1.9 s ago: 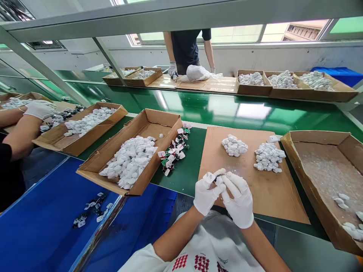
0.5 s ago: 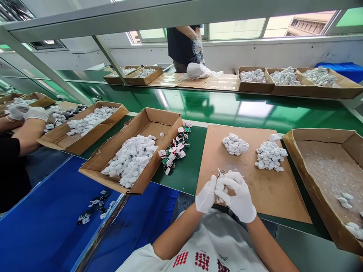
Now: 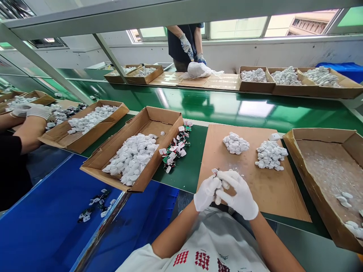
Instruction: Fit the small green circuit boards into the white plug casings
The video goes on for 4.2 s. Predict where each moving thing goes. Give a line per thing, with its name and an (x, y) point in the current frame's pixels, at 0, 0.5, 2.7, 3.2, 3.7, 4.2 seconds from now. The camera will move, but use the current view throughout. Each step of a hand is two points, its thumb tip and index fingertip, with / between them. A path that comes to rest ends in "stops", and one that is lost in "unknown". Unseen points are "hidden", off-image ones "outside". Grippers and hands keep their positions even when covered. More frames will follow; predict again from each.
green circuit board with white plug parts: (217, 177) (217, 176) (218, 108) stops
white plug casing: hidden hidden (220, 174) (221, 174) (215, 174) (230, 177)
right hand: (220, 187)/(216, 176) (220, 186)/(218, 177) (232, 139)/(231, 140) (226, 175)/(219, 172) (222, 179)/(214, 170) (231, 179)/(229, 183)

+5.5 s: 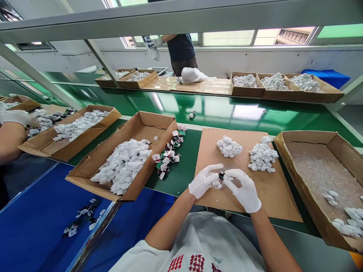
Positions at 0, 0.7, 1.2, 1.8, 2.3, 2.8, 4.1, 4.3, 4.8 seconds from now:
left hand: (220, 174)/(222, 167) (221, 177)/(223, 170) (220, 179)/(220, 170) (222, 181)/(222, 169) (216, 181)/(220, 173) (213, 177)/(218, 168) (210, 179)/(222, 171) (210, 178)/(214, 184) (212, 181)/(217, 182)
right hand: (227, 179)/(225, 174) (222, 178)/(223, 177) (223, 178)/(223, 173) (226, 181)/(219, 174) (219, 184)/(219, 183) (216, 183)/(219, 178) (220, 183)/(217, 176) (217, 183)/(216, 176) (218, 183)/(214, 178)

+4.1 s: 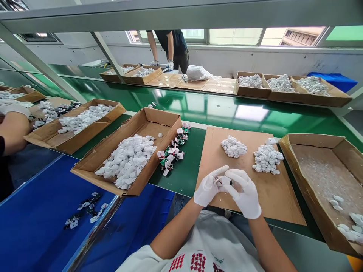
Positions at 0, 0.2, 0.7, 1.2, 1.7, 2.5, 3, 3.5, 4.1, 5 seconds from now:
left hand: (216, 178)/(227, 171) (216, 177)/(219, 183) (218, 180)/(222, 181) (221, 180)/(227, 179) (222, 187)/(223, 175) (224, 185)/(226, 193) (221, 182)/(225, 191) (222, 180)/(228, 193) (220, 181)/(225, 190) (222, 185)/(221, 178)
right hand: (225, 182)/(223, 175) (222, 182)/(222, 175) (224, 182)/(220, 177) (223, 184)/(223, 180) (225, 184)/(223, 179) (227, 183)/(224, 184) (224, 187)/(221, 183) stops

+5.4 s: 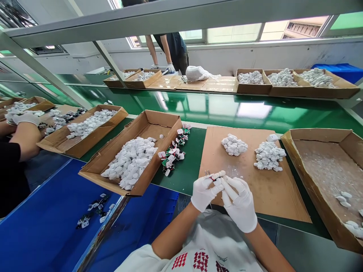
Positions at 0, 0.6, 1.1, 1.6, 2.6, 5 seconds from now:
green circuit board with white plug parts: (216, 179) (222, 177) (223, 181) (220, 181) (219, 180) (218, 109)
left hand: (223, 184)/(223, 176) (222, 179)/(222, 190) (222, 180)/(223, 190) (222, 183)/(226, 174) (217, 174)/(226, 181) (213, 166)/(219, 168)
right hand: (226, 188)/(220, 180) (221, 185)/(219, 180) (220, 187)/(217, 182) (226, 186)/(224, 181) (221, 187)/(221, 179) (232, 126)/(233, 123)

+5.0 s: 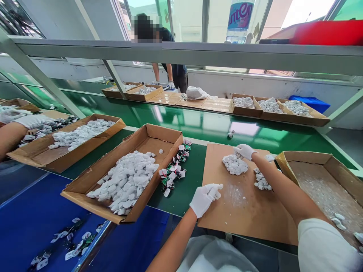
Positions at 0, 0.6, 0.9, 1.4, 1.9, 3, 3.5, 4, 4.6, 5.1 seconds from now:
green circuit board with white plug parts: hidden hidden hidden hidden hidden hidden (209, 185) (225, 200) (221, 205) (228, 200)
white plug casing: hidden hidden hidden (262, 185) (243, 205) (238, 201) (238, 194) (237, 197) (243, 199) (249, 201)
left hand: (218, 186)/(223, 188) (221, 191)/(221, 182) (224, 197)/(226, 194) (229, 193)/(230, 180) (245, 199)/(249, 207) (179, 178)/(186, 170) (210, 190)/(217, 188) (219, 208)/(234, 212) (221, 214)/(218, 201) (226, 208)/(229, 191)
right hand: (232, 145)/(233, 142) (240, 171)/(237, 171) (240, 193)/(234, 190) (263, 185)/(261, 182) (246, 205)/(241, 199) (239, 200)/(237, 202) (238, 199)/(236, 192) (239, 198)/(237, 194) (228, 207)/(224, 206) (248, 201)/(244, 196)

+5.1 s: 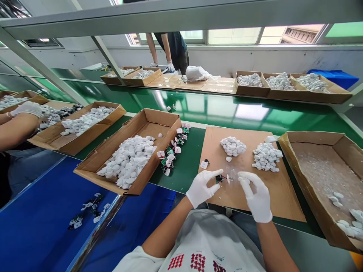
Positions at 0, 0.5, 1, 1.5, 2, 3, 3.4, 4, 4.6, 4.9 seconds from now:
left hand: (219, 185)/(223, 170) (219, 172)/(226, 169) (219, 175)/(223, 167) (220, 178)/(221, 171) (219, 181)/(221, 171) (213, 173)/(219, 165) (212, 175)/(220, 164) (215, 174)/(222, 174) (219, 179)/(223, 165) (217, 175)/(225, 176)
right hand: (240, 179)/(237, 175) (227, 178)/(224, 174) (224, 179)/(221, 173) (222, 178)/(222, 176) (226, 180)/(221, 177) (217, 180)/(219, 172) (219, 179)/(218, 173) (218, 182)/(216, 172) (219, 185)/(214, 178) (224, 181)/(225, 173)

